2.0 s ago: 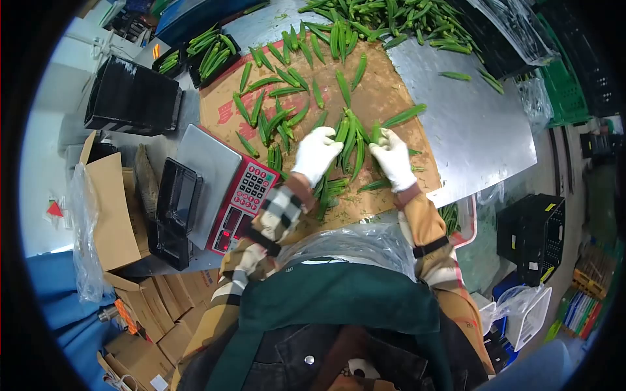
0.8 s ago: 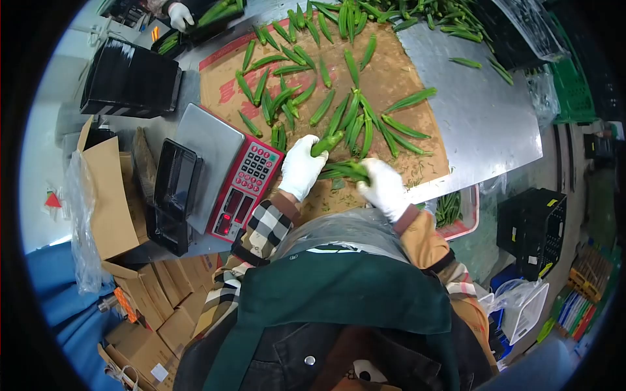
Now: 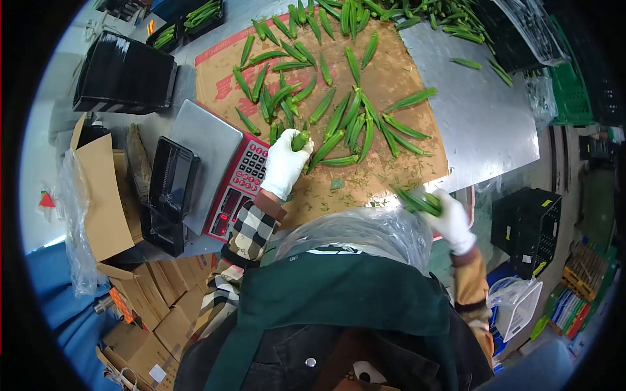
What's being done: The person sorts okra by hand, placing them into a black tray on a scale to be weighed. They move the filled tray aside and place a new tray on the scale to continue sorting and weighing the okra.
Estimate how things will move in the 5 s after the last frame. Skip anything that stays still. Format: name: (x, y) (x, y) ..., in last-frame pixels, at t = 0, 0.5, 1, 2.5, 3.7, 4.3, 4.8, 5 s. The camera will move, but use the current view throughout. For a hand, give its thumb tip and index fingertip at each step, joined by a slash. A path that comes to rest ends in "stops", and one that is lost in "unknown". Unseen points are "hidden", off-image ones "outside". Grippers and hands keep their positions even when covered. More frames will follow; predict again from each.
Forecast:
bunch of okra pods: (300, 140) (336, 163) (346, 98) (332, 108) (317, 163) (145, 187) (244, 152) (280, 150)
left hand: (310, 144)/(303, 140) (332, 169)/(332, 156) (352, 111)/(335, 90) (337, 120)/(324, 97) (286, 151)/(321, 136) (109, 203)/(128, 164) (195, 164)/(234, 133) (228, 157)/(268, 135)
right hand: (425, 213)/(430, 198) (406, 157)/(411, 144) (385, 149)/(393, 131) (379, 109)/(386, 99) (335, 170)/(329, 151) (372, 167)/(355, 162) (267, 218)/(260, 185) (316, 208)/(313, 193)

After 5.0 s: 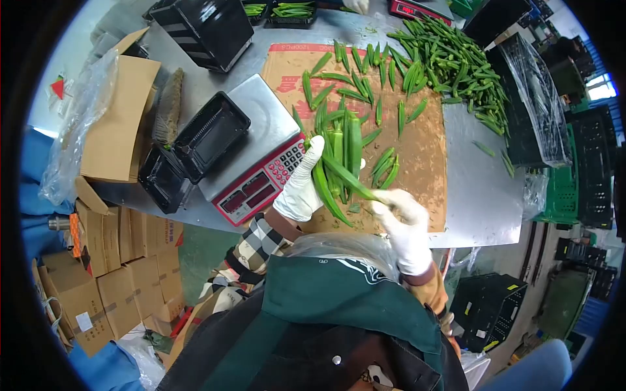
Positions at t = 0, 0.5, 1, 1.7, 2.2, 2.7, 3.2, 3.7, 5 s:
bunch of okra pods: (338, 156) (323, 154) (300, 174) (203, 128) (204, 136) stops
okra pod: (390, 175) (390, 175) (399, 156) (367, 128) (340, 144) (313, 168) (330, 180) (332, 172) hidden
left hand: (312, 138)/(343, 139) (301, 131)/(339, 131) (277, 147)/(313, 147) (184, 105)/(204, 96) (315, 168)/(303, 138) (324, 180)/(325, 160) (221, 125)/(200, 105) (337, 179)/(337, 184) (256, 115)/(256, 106)
right hand: (373, 207)/(374, 195) (440, 251)/(444, 243) (395, 168)/(406, 155) (368, 143)/(368, 135) (331, 166)/(329, 163) (323, 182)/(318, 169) (336, 191)/(335, 176) (340, 193)/(335, 182) (338, 203)/(335, 194)

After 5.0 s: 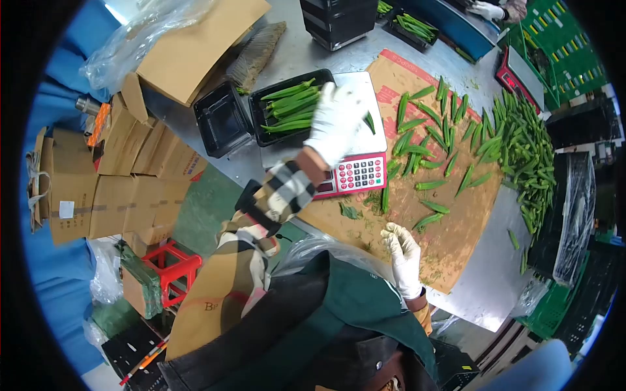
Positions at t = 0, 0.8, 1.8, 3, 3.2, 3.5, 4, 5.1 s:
black plastic tray: (293, 106) (293, 106) (293, 106) (329, 93) (395, 64) (411, 59) (407, 52) (407, 52)
black plastic tray: (223, 119) (223, 119) (223, 119) (223, 119) (223, 119) (223, 119) (221, 116) (305, 108)
bunch of okra pods: (291, 107) (291, 107) (291, 107) (329, 89) (395, 62) (409, 58) (407, 51) (407, 51)
small dark okra pod: hidden (398, 254) (411, 257) (405, 250) (405, 251) (420, 236) (409, 233) (405, 249)
left hand: (359, 116)/(363, 107) (425, 238)/(423, 229) (345, 121)/(348, 106) (298, 106)/(298, 109) (365, 72)/(366, 74) (400, 51)/(390, 52) (250, 89)/(231, 84) (299, 147)/(298, 139)
right hand: (391, 235)/(390, 225) (403, 240)/(407, 226) (403, 256)/(405, 245) (396, 254)/(397, 245) (397, 251)/(399, 242) (411, 241)/(411, 233) (401, 238)/(401, 228) (396, 254)/(398, 244)

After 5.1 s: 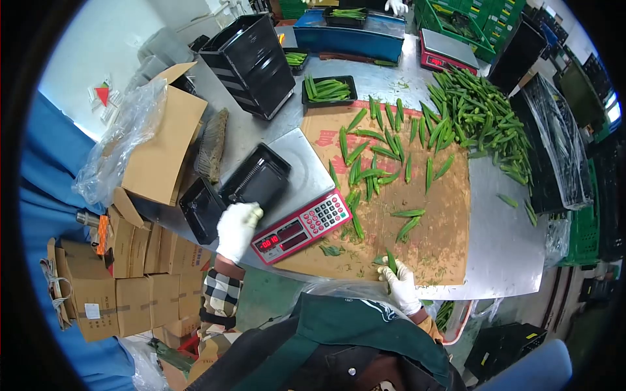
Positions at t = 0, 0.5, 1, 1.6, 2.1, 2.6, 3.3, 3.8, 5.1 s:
black plastic tray: (256, 180) (269, 180) stops
small dark okra pod: (391, 262) (400, 254) (408, 229) (448, 235) (502, 288) (438, 227) (534, 165) hidden hidden
large heap of okra: (478, 111) (478, 111) (478, 111) (478, 111) (478, 111) (478, 111) (478, 111) (481, 123) (439, 163)
left hand: (259, 213)/(256, 207) (323, 174)/(323, 164) (372, 175)/(367, 167) (408, 232)/(403, 228) (429, 253)/(427, 241) (374, 227)/(374, 217) (471, 85)/(460, 69) (491, 103)/(479, 89) (384, 248)/(410, 220)
right hand: (384, 270)/(383, 260) (393, 258)/(393, 253) (402, 230)/(412, 231) (442, 239)/(440, 239) (504, 289)/(501, 284) (430, 225)/(429, 223) (528, 163)/(529, 162) (507, 137)/(508, 137) (424, 245)/(418, 222)

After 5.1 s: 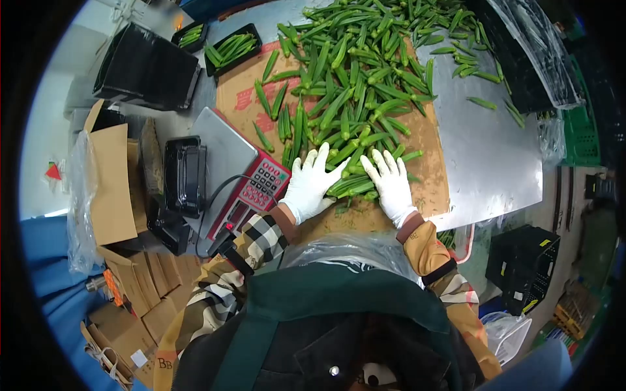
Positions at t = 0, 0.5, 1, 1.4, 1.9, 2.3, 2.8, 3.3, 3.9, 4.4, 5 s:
large heap of okra: (357, 83) (339, 136) stops
left hand: (332, 197)/(349, 158) (309, 238)/(310, 210) (257, 254)/(257, 250) (316, 231)/(315, 214) (305, 213)/(301, 198) (311, 213)/(306, 197) (311, 212)/(307, 197) (313, 213)/(310, 197) (314, 210)/(310, 198) (322, 178)/(321, 163) (331, 177)/(331, 167)
right hand: (381, 179)/(364, 156) (369, 215)/(351, 195) (385, 196)/(380, 184) (337, 174)/(335, 170) (448, 227)/(459, 218) (342, 183)/(356, 176) (440, 218)/(442, 211) (364, 213)/(372, 202) (421, 192)/(427, 182) (402, 177)/(397, 169) (356, 167)/(367, 156)

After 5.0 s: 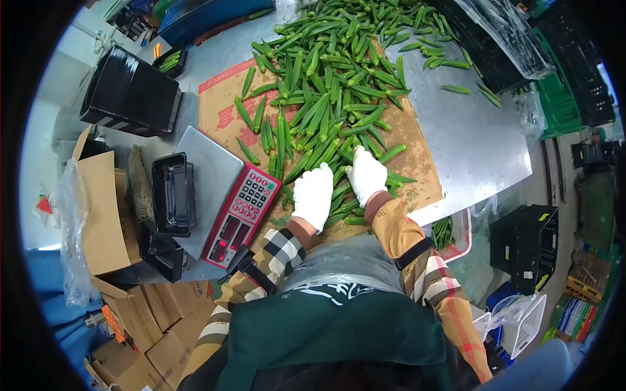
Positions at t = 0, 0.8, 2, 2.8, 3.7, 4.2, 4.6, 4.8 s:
bunch of okra pods: hidden (301, 170) (336, 203) (306, 211) (308, 210) (175, 204) (169, 202) (169, 202)
left hand: (324, 182)/(322, 172) (308, 186)/(309, 174) (332, 212)/(333, 208) (308, 208)/(323, 196) (284, 207)/(317, 184) (152, 220)/(183, 172) (158, 198)/(140, 186) (136, 200)/(126, 189)
right hand: (347, 169)/(356, 156) (395, 175)/(401, 164) (384, 208)/(378, 200) (366, 224)/(370, 206) (346, 217)/(335, 196) (372, 207)/(362, 198) (367, 209)/(359, 202) (364, 210)/(360, 201)

